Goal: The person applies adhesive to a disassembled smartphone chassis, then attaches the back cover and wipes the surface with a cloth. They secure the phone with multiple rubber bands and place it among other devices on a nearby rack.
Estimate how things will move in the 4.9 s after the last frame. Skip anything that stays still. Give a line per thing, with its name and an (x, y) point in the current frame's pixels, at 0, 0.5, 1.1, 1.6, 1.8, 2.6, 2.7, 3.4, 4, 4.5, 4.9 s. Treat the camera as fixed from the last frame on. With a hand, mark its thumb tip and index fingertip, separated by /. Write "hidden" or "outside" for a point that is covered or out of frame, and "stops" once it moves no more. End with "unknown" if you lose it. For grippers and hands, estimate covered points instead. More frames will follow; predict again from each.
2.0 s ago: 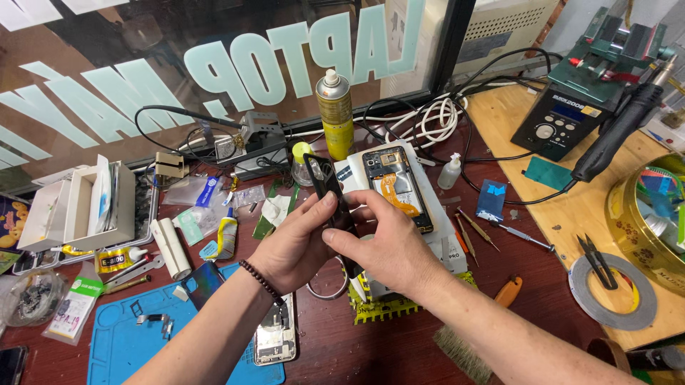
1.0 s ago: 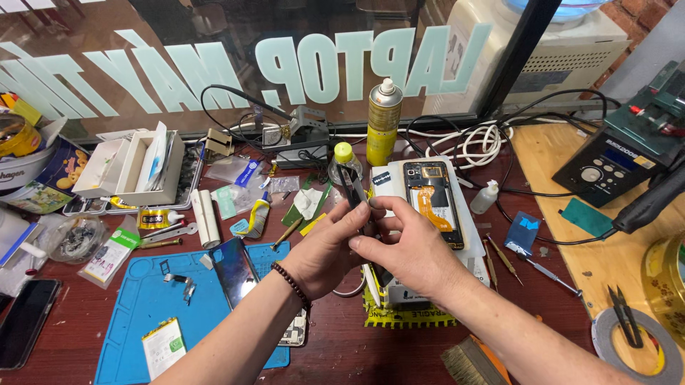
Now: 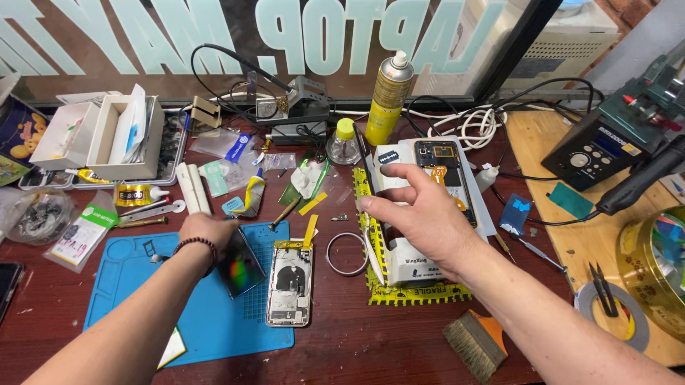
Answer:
iridescent dark blue phone back cover with frame: (366, 180) (351, 187) (334, 175) (337, 170) (344, 171) (335, 157) (340, 157) (324, 169) (307, 183) (259, 184) (250, 181)
dark glossy Samsung back panel: (240, 264) (235, 265) (178, 273) (219, 281) stops
white paper roll: (193, 189) (193, 189) (193, 189) (192, 185) (189, 181) (104, 123) stops
crumpled yellow glue tube with blue cap: (252, 196) (252, 196) (252, 196) (252, 196) (252, 196) (252, 189) (249, 188) (112, 131) (112, 136) stops
left hand: (240, 224)/(222, 232) (244, 246)/(210, 219) (174, 238)/(179, 229) (212, 204)/(188, 209) (211, 204)/(176, 191) (253, 199)/(231, 189) (253, 202)/(237, 188) (119, 134)/(92, 123) (212, 207)/(208, 207) (215, 215)/(218, 220) (213, 173)/(255, 176)
right hand: (365, 205)/(379, 173) (345, 212)/(366, 183) (327, 199)/(345, 173) (328, 193)/(350, 167) (336, 194)/(358, 167) (326, 181)/(351, 159) (330, 181)/(354, 160) (313, 194)/(338, 171) (297, 206)/(323, 180) (249, 207)/(280, 176) (236, 206)/(270, 177)

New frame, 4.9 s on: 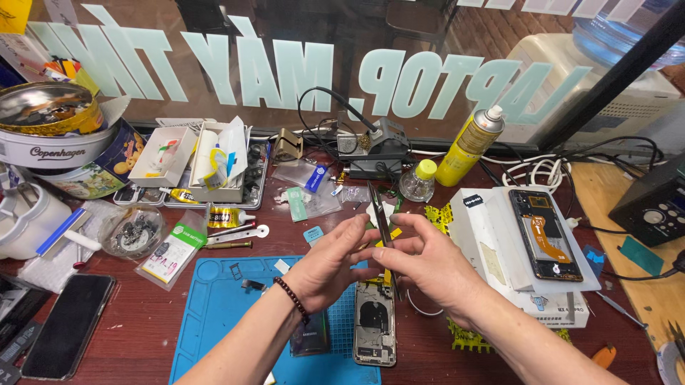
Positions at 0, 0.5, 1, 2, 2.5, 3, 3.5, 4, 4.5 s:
iridescent dark blue phone back cover with frame: (381, 227) (365, 237) (251, 233) (42, 263) (60, 238) (323, 217) (567, 221) (657, 237) (656, 218)
small black camera lens cover: hidden hidden outside hidden hidden (220, 269) (507, 273) (604, 226) (621, 212)
left hand: (357, 218)/(375, 220) (338, 220)/(362, 227) (226, 248)/(237, 257) outside (1, 361)/(7, 353) (250, 244)/(263, 234) (429, 255)/(433, 242) (502, 215)/(507, 205) (512, 209)/(518, 199)
right hand: (378, 253)/(391, 222) (357, 263)/(375, 228) (250, 268)/(266, 225) (11, 289)/(74, 242) (27, 266)/(90, 221) (307, 242)/(342, 198) (559, 250)/(581, 213) (650, 254)/(668, 232) (659, 230)/(661, 208)

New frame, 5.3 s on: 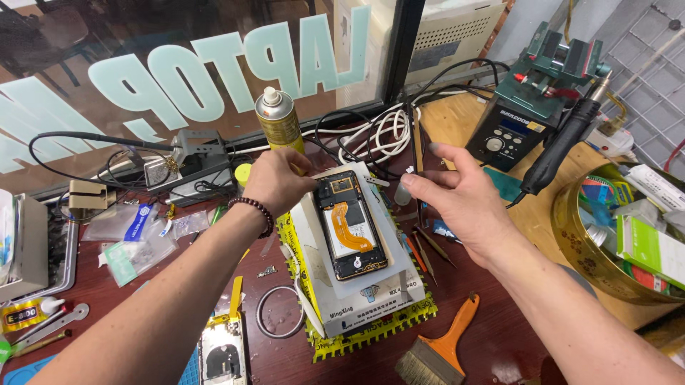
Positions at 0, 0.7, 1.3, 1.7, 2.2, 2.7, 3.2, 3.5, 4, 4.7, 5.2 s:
iridescent dark blue phone back cover with frame: (418, 160) (341, 214) (336, 210) (335, 207) (337, 208) (336, 206) (334, 206) (341, 209) (348, 192) (333, 188) (298, 199)
black phone chassis with orange flex cable: (350, 225) (350, 225) hidden hidden hidden hidden hidden (343, 212) (349, 193) (336, 186) (301, 198)
left hand: (312, 184)/(305, 175) (298, 194)/(296, 191) (320, 173)/(318, 176) (323, 177)/(319, 176) (323, 178)/(318, 177) (304, 194)/(306, 194) (319, 218)/(330, 214) (321, 219)/(331, 218) (353, 193)/(362, 197) (316, 176)/(335, 170) (282, 169)/(303, 170)
right hand: (409, 180)/(430, 148) (330, 244)/(364, 200) (318, 250)/(355, 203) (318, 250)/(356, 206) (322, 252)/(354, 215) (325, 249)/(354, 216) (324, 257)/(354, 205) (333, 245)/(361, 187) (340, 244)/(366, 170) (358, 180)/(357, 181) (323, 201)/(319, 199)

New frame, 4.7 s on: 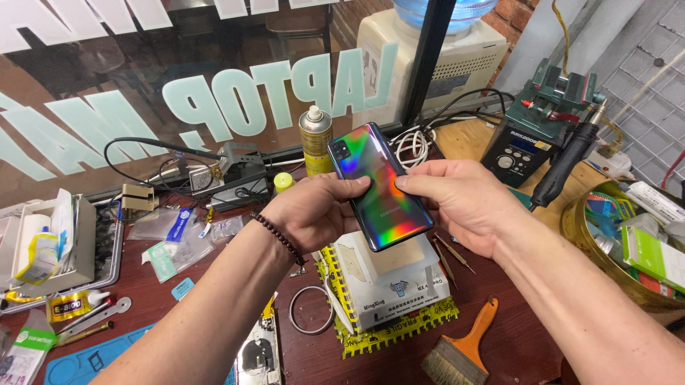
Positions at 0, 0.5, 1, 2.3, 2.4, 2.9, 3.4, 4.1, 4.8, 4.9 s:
iridescent dark blue phone back cover with frame: (380, 187) (349, 196) (281, 262) (194, 238) (206, 231) (234, 228) (232, 233) (254, 239) (262, 247) (257, 251)
black phone chassis with orange flex cable: (380, 187) (349, 196) (281, 262) (193, 238) (204, 231) (233, 228) (231, 233) (253, 239) (260, 248) (256, 251)
small white wiping cloth: hidden hidden hidden (316, 104) (314, 105) (313, 106) (295, 103) (245, 165) (250, 183) (263, 183)
left hand: (367, 176)/(380, 173) (337, 171)/(352, 173) (271, 249)/(282, 248) (185, 219)/(192, 220) (195, 214)/(195, 220) (220, 210)/(228, 204) (215, 217)/(226, 204) (232, 216)/(251, 202) (258, 229)/(267, 220) (261, 232)/(270, 219)
right hand: (403, 180)/(400, 182) (372, 197)/(366, 197) (288, 251)/(287, 252) (316, 103)/(315, 98) (314, 104)/(314, 102) (312, 104)/(309, 102) (293, 97)/(294, 91) (222, 154)/(225, 151) (230, 177)/(230, 170) (235, 175)/(233, 170)

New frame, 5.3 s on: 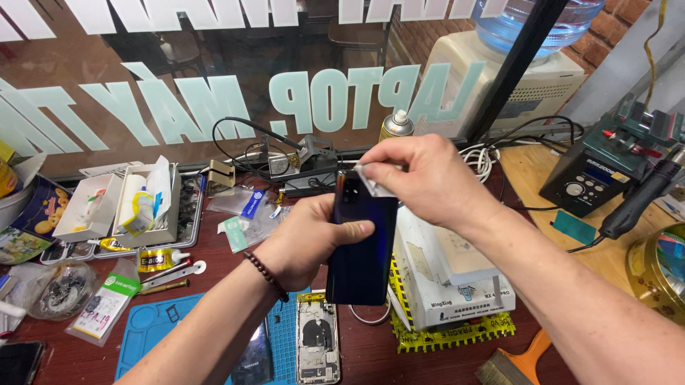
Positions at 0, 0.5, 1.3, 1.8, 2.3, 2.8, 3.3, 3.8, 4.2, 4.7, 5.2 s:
iridescent dark blue phone back cover with frame: (362, 237) (347, 195) (356, 215) (351, 210) (326, 191) (366, 254) (364, 222) (337, 206) (339, 202) (343, 200) (321, 183)
black phone chassis with orange flex cable: (362, 237) (347, 195) (356, 215) (351, 210) (326, 191) (366, 254) (364, 222) (337, 206) (339, 202) (343, 200) (321, 183)
small white wiping cloth: (372, 180) (372, 181) (351, 152) (351, 156) (383, 197) (373, 175) (390, 172) (402, 118) (392, 119) (391, 118) (352, 193)
left hand: (370, 227)/(376, 218) (345, 177)/(351, 167) (340, 193)/(354, 185) (332, 187)/(352, 175) (309, 173)/(326, 172) (391, 223)/(395, 228) (379, 203)/(382, 197) (329, 173)/(344, 170) (321, 167)/(340, 169) (325, 163)/(347, 166) (306, 145)/(320, 148)
right hand: (366, 171)/(361, 166) (375, 169)/(373, 167) (350, 141)/(347, 146) (348, 144)/(348, 153) (387, 185)/(378, 188) (374, 166)/(374, 166) (392, 164)/(384, 164) (407, 115)/(407, 111) (394, 114)/(395, 114) (392, 113)/(391, 109) (354, 186)/(353, 187)

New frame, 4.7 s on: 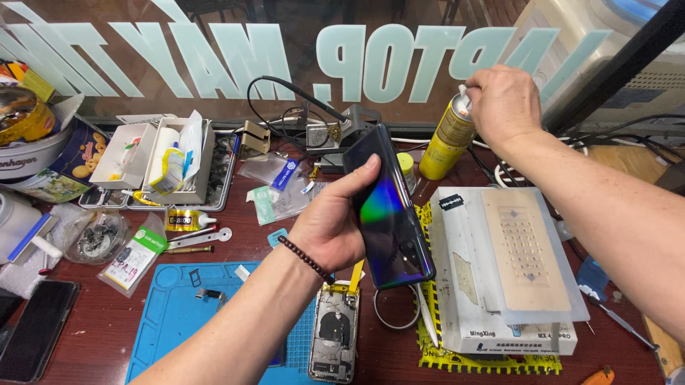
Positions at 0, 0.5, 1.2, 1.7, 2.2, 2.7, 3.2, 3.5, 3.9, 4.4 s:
iridescent dark blue phone back cover with frame: (389, 207) (364, 180) (392, 211) (360, 181) (366, 183) (414, 218) (411, 228) (379, 210) (391, 221) (408, 235)
black phone chassis with orange flex cable: (389, 207) (364, 180) (392, 211) (360, 181) (366, 183) (414, 218) (411, 228) (379, 210) (391, 221) (408, 235)
small white wiping cloth: (464, 96) (401, 200) (398, 171) (402, 224) (407, 225) (418, 154) (415, 169) (414, 253) (449, 202) (418, 204)
left hand: (373, 157)/(400, 163) (352, 131)/(369, 135) (372, 156)/(391, 156) (348, 119)/(369, 129) (351, 129)/(368, 136) (400, 157)/(425, 158) (400, 167)/(423, 173) (361, 154)/(390, 168) (370, 163)/(406, 176) (393, 178)/(417, 183)
right hand: (467, 90)/(467, 85) (406, 193)/(404, 192) (401, 161)/(403, 169) (402, 202)/(407, 201) (418, 220)/(417, 220) (417, 140)/(417, 147) (417, 152)/(424, 159) (423, 240)/(421, 245) (446, 193)/(443, 183) (397, 176)/(401, 167)

